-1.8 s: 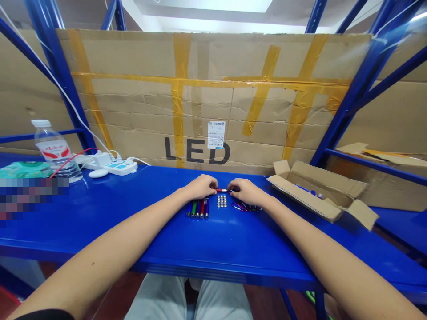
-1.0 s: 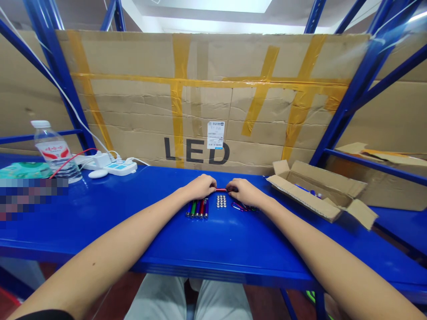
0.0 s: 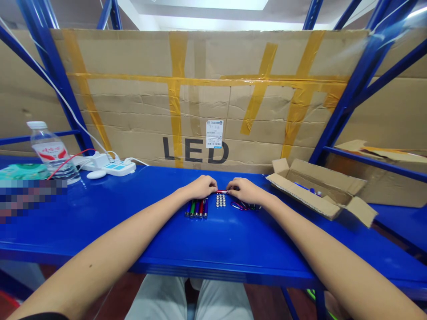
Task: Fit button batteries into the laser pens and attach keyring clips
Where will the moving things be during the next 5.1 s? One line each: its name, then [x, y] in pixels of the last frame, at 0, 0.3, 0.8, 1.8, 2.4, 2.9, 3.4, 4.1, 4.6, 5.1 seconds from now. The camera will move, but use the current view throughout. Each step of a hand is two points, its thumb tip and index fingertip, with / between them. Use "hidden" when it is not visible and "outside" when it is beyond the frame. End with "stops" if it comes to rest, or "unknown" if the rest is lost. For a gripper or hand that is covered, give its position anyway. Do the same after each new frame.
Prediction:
purple laser pen: [206, 208] [206, 208] [206, 208] [227, 207] [240, 179] [239, 179] [240, 179] [233, 182] [232, 185] [230, 184]
silver button battery: [218, 206] [218, 206] [218, 206] hidden hidden hidden hidden hidden hidden [221, 183]
left hand: [217, 189]/[217, 193] [216, 189]/[217, 193] [213, 188]/[216, 191] [212, 192]/[213, 195] [218, 195]/[222, 201] [213, 203]/[219, 209] [221, 206]/[222, 210] [216, 210]/[214, 211] [215, 220]/[217, 217] [219, 186]/[220, 186]
right hand: [229, 191]/[226, 193] [229, 191]/[226, 193] [229, 187]/[225, 188] [234, 217]/[231, 216] [244, 185]/[246, 184] [244, 185]/[246, 185] [243, 186]/[246, 185] [240, 187]/[233, 182] [239, 189]/[235, 186] [236, 191]/[231, 187]

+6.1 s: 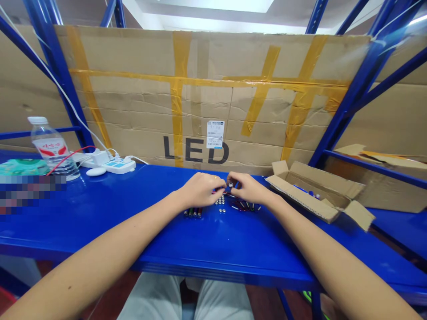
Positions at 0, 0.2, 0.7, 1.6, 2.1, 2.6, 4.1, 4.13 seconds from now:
silver button battery: [220, 211] hidden hidden [227, 182] hidden hidden hidden hidden
left hand: [222, 190]/[224, 191] [222, 207]/[221, 208] [218, 214]/[218, 215] [227, 188]/[228, 185] [222, 211]/[221, 214] [226, 187]/[229, 186] [220, 177]/[221, 179] [220, 177]/[220, 179]
right hand: [234, 190]/[230, 186] [235, 190]/[232, 186] [236, 190]/[233, 187] [233, 190]/[231, 186] [235, 190]/[231, 186] [231, 193]/[228, 189] [229, 186]/[222, 185] [229, 185]/[221, 184]

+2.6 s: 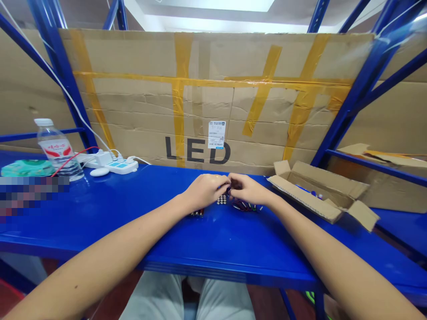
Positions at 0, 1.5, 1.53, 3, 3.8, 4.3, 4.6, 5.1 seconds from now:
left hand: [227, 187]/[230, 186] [221, 177]/[222, 179] [221, 177]/[222, 179] [224, 182]/[224, 183] [224, 181]/[222, 183] [224, 184]/[225, 187] [225, 183]/[226, 187] [226, 182]/[224, 184]
right hand: [232, 193]/[229, 189] [231, 186]/[223, 185] [230, 185]/[223, 184] [227, 182]/[228, 181] [230, 182]/[228, 183] [228, 183]/[230, 188] [227, 182]/[232, 186] [230, 179]/[225, 181]

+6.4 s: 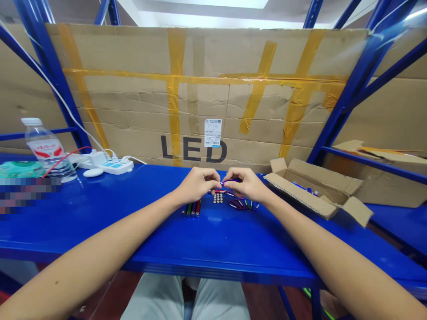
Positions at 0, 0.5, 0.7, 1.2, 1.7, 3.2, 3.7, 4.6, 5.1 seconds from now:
purple laser pen: [226, 183] [226, 186] [228, 184] [235, 179] [229, 171] [225, 177] [227, 181] [224, 170] [224, 173]
left hand: [219, 185]/[219, 187] [217, 182]/[221, 188] [221, 182]/[225, 185] [229, 183]/[229, 183] [224, 169]/[221, 171] [217, 176]/[220, 177] [221, 181]/[224, 180] [219, 170]/[214, 170] [220, 175]/[218, 173]
right hand: [223, 184]/[226, 184] [222, 182]/[230, 187] [223, 180]/[229, 183] [232, 176]/[236, 170] [231, 175]/[228, 171] [229, 175]/[232, 184] [229, 178]/[232, 183] [231, 172]/[230, 173] [229, 172]/[231, 179]

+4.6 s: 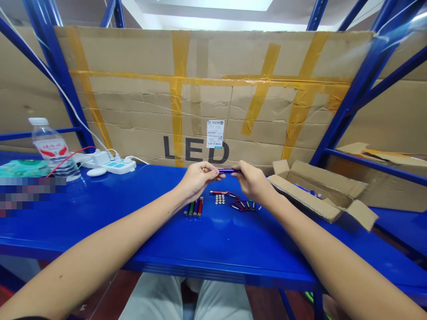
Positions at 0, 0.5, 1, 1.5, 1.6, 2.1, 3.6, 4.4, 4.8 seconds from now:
purple laser pen: [227, 171] [227, 174] [229, 180] [230, 180] [229, 178] [229, 175] [233, 180] [227, 177] [226, 177]
left hand: [222, 171]/[217, 171] [223, 176]/[221, 174] [220, 179]/[225, 180] [220, 178]/[225, 178] [221, 178]/[223, 177] [225, 176]/[222, 178] [228, 185]/[229, 183] [217, 180]/[220, 183] [217, 179]/[219, 181]
right hand: [234, 173]/[233, 174] [232, 173]/[234, 181] [231, 175]/[233, 185] [230, 176]/[234, 185] [230, 175]/[235, 184] [232, 172]/[232, 179] [235, 168]/[234, 180] [230, 167]/[231, 176] [230, 167]/[231, 176]

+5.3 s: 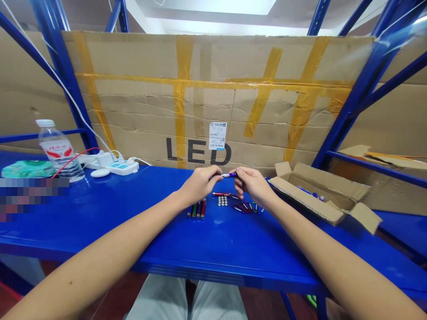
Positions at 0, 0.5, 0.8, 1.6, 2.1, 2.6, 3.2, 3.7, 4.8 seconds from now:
purple laser pen: [229, 175] [229, 174] [230, 175] [229, 176] [229, 178] [232, 183] [230, 175] [229, 171] [229, 177]
left hand: [221, 177]/[223, 178] [220, 176]/[220, 177] [223, 177]/[220, 178] [222, 176]/[222, 179] [219, 177]/[221, 179] [218, 182]/[233, 182] [224, 175]/[218, 176] [222, 170]/[215, 171] [223, 177]/[219, 177]
right hand: [235, 168]/[231, 173] [232, 176]/[228, 174] [235, 175]/[233, 176] [236, 173]/[237, 181] [232, 174]/[242, 186] [232, 181]/[241, 189] [230, 179]/[232, 178] [238, 176]/[232, 172] [237, 178]/[237, 182]

